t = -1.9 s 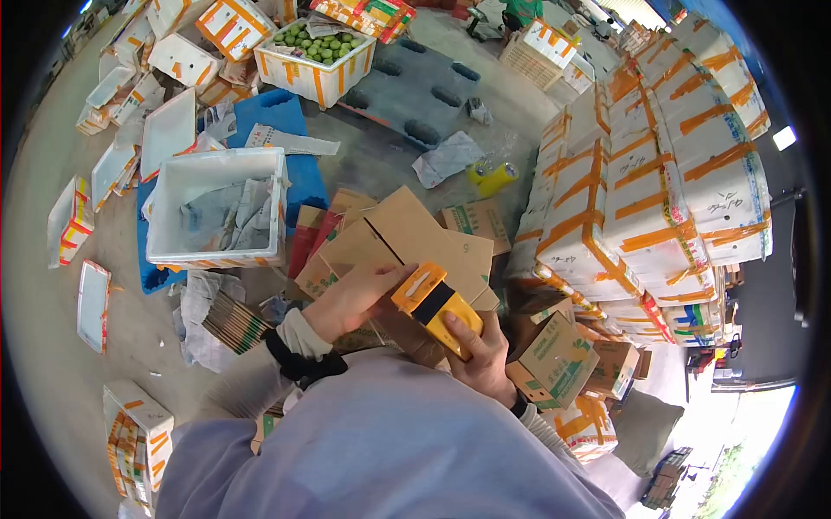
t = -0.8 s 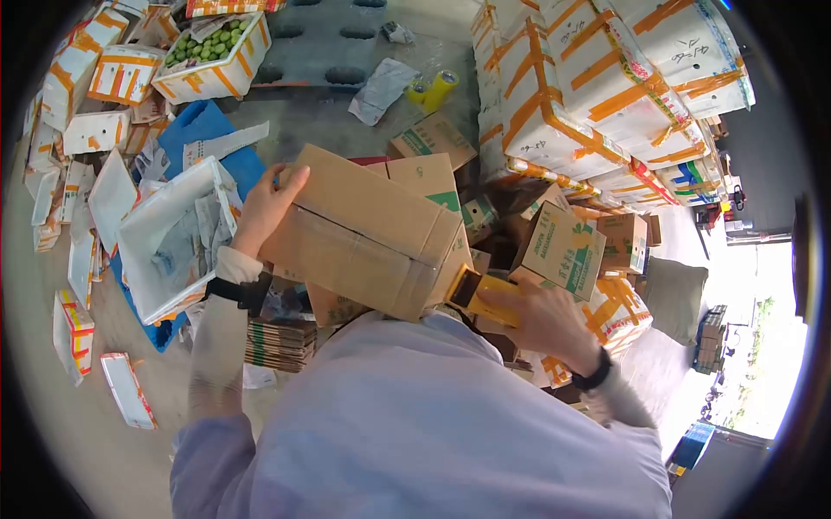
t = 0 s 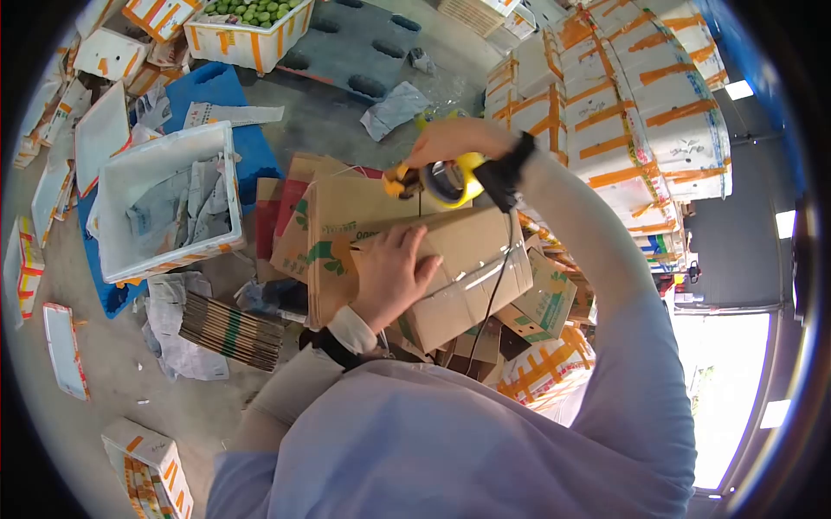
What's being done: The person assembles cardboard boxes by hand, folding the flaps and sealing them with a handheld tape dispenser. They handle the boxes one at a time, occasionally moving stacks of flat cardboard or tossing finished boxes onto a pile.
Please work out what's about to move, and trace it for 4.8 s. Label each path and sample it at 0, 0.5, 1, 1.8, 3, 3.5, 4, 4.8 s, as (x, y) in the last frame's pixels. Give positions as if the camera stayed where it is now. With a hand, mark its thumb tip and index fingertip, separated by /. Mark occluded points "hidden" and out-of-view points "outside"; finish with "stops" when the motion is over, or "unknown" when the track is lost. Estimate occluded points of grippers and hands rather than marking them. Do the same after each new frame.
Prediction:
yellow tape dispenser: (439, 178) (539, 309) (465, 369) (622, 230) (517, 259) (580, 292) (581, 240) (482, 251)
brown cardboard box with green print: (454, 272) (448, 279) (524, 282) hidden hidden hidden hidden hidden
brown cardboard box with green print: (348, 234) (348, 234) (348, 234) (473, 260) (459, 275) (470, 249) (485, 238) (456, 233)
left hand: (435, 258)/(423, 227) (446, 265)/(437, 236) (533, 351)/(553, 321) (459, 168)/(441, 168) (407, 235)/(404, 155) (420, 237)/(397, 240) (461, 180)/(434, 133) (455, 201)/(447, 206)
right hand: (418, 173)/(419, 164) (528, 310)/(520, 292) (463, 363)/(463, 349) (594, 268)/(629, 229) (509, 268)/(527, 242) (569, 314)/(596, 264) (578, 255)/(585, 230) (486, 291)/(491, 254)

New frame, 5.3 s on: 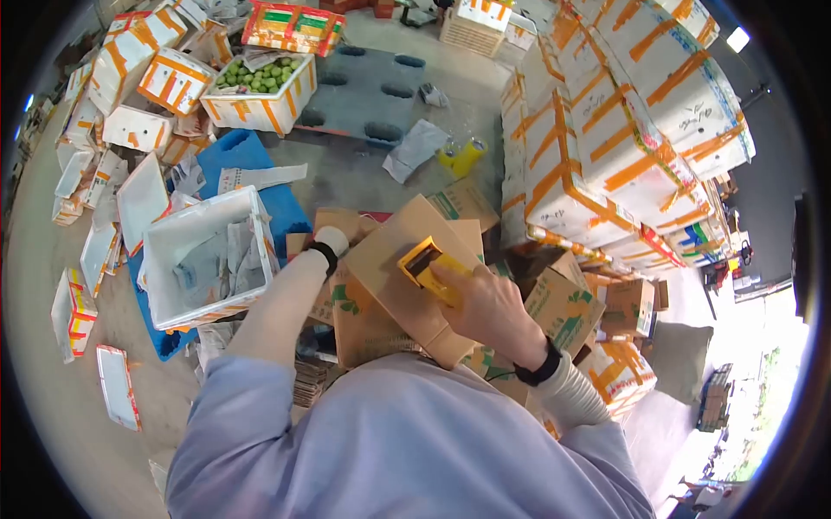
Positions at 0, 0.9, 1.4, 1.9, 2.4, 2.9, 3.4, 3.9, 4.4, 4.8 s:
yellow tape dispenser: (432, 271) (545, 297) (506, 345) (527, 352) (540, 357) (539, 229) (497, 294) (560, 302) (543, 254) (435, 273)
brown cardboard box with green print: (415, 279) (427, 288) (450, 293) (499, 311) (605, 287) stops
brown cardboard box with green print: (364, 318) (364, 318) (364, 318) (364, 318) (417, 284) (488, 297) (452, 321) (459, 291) (456, 276) (414, 276)
left hand: (366, 226)/(357, 212) (363, 280)/(334, 256) (405, 200)/(401, 218) (481, 264)/(470, 260) (375, 246)/(361, 224) (422, 240)/(403, 239) (362, 254)/(319, 206) (384, 281)/(366, 285) (415, 221)/(381, 184) (400, 234)/(396, 198)
right hand: (448, 306)/(436, 270) (534, 321)/(542, 296) (507, 384)/(512, 350) (502, 347)/(494, 335) (544, 366)/(561, 332) (531, 294)/(561, 230) (488, 315)/(510, 275) (547, 328)/(568, 273) (550, 267)/(566, 232) (452, 305)/(447, 268)

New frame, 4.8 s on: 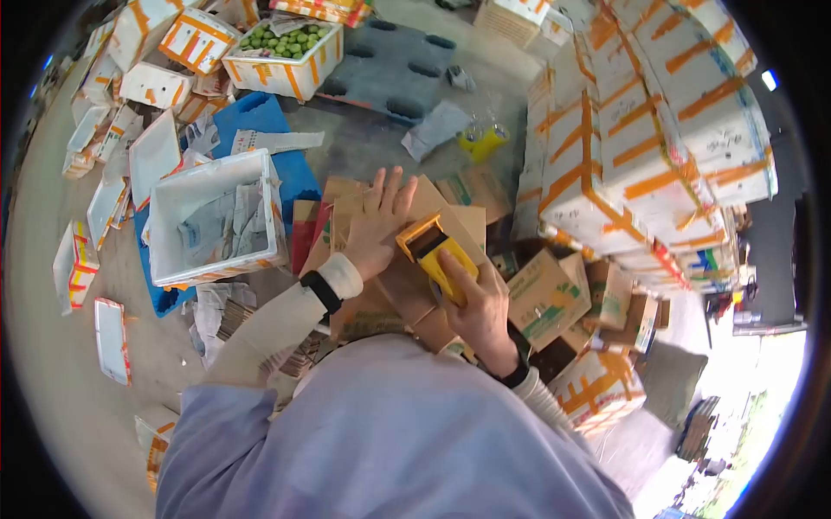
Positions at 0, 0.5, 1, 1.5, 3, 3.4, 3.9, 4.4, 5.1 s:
yellow tape dispenser: (438, 257) (437, 264) (422, 245) hidden (549, 343) (582, 277) (441, 307) (478, 210) (587, 266)
brown cardboard box with green print: (409, 259) (420, 260) (406, 260) (412, 263) (613, 300) stops
brown cardboard box with green print: hidden hidden hidden hidden (431, 269) (431, 273) (373, 285) (417, 289) (447, 292)
left hand: (407, 213)/(406, 174) (396, 188)/(392, 195) (396, 198)/(379, 179) (422, 207)/(389, 178) (451, 212)/(443, 193) (396, 206)/(378, 209) (345, 221)/(294, 181) (355, 280)/(356, 258) (426, 264)/(420, 208)
right hand: (451, 293)/(450, 254) (450, 306)/(445, 262) (435, 283)/(428, 240) (477, 341)/(470, 325) (543, 350)/(562, 333) (567, 307)/(604, 272) (441, 339)/(462, 283) (477, 246)/(517, 195) (561, 305)/(599, 267)

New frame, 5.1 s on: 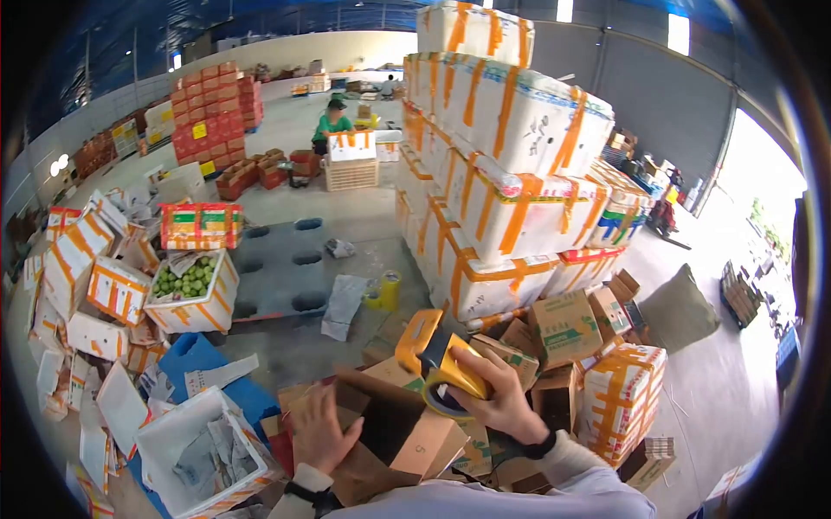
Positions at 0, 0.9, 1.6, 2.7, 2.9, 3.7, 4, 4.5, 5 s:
yellow tape dispenser: (439, 363) (393, 415) (376, 433) (456, 431) (462, 383) (443, 437) (437, 450) (469, 420) (465, 456)
brown cardboard box with green print: (383, 435) (368, 441) (370, 433) (373, 440) (383, 424) (396, 426) (370, 418) (389, 415) (434, 405)
left hand: (359, 424)/(331, 390) (348, 410)/(325, 392) (289, 384)/(294, 391) (331, 426)/(310, 416) (328, 445)/(310, 437) (348, 411)/(345, 405) (341, 376)/(333, 358) (417, 401)/(404, 370) (524, 331)/(528, 315)
right hand: (442, 399)/(445, 358) (412, 437)/(393, 413) (404, 448)/(379, 431) (462, 429)/(455, 419) (468, 410)/(463, 380) (444, 449)/(437, 445) (451, 459)/(440, 444) (479, 431)/(474, 414) (464, 464)/(458, 448)

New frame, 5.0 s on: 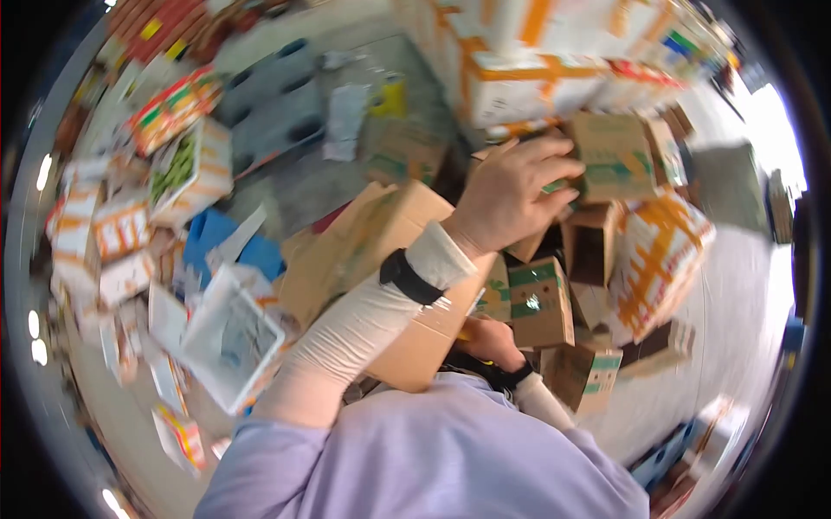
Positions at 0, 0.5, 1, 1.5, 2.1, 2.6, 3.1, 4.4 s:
yellow tape dispenser: (465, 333) (497, 371) (444, 345) (295, 259) (352, 328) (313, 337) (271, 336) (297, 343)
brown cardboard box with green print: (409, 285) (419, 302) (597, 317) hidden hidden hidden hidden hidden
brown cardboard box with green print: (325, 259) (325, 259) (319, 277) (310, 307) (311, 361) (331, 345) (332, 325) (287, 349)
left hand: (546, 196)/(555, 167) (304, 228)/(347, 212) unknown
right hand: (461, 346)/(458, 320) (482, 367)/(487, 344) unknown

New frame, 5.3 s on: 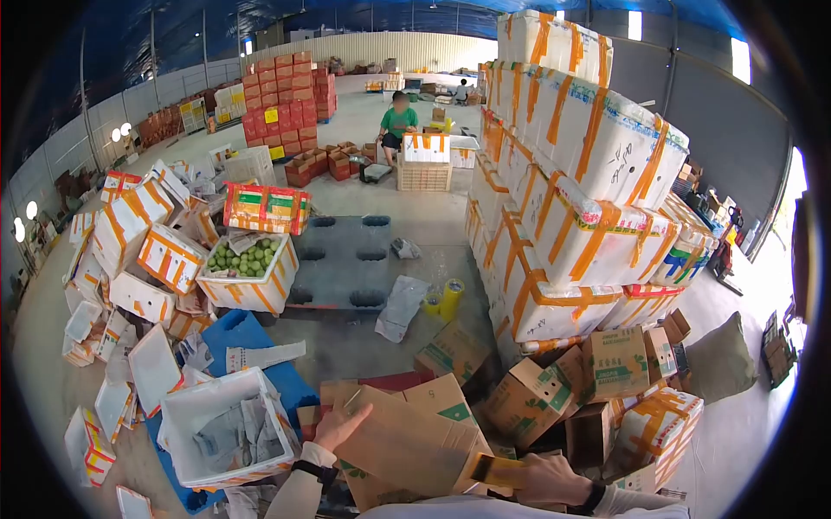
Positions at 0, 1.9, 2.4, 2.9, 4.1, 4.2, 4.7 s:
yellow tape dispenser: (500, 471) (556, 508) (614, 356) hidden (500, 375) (474, 402) (414, 450)
brown cardboard box with green print: (405, 444) (602, 452) stops
brown cardboard box with green print: (439, 400) (418, 441) (477, 410) hidden (416, 451) (413, 453) (411, 443)
left hand: (368, 409)/(347, 399) (403, 411)/(396, 400) (428, 406)/(406, 403) unknown
right hand: (512, 489)/(488, 470) (560, 500)/(560, 499) (599, 393)/(625, 356) unknown

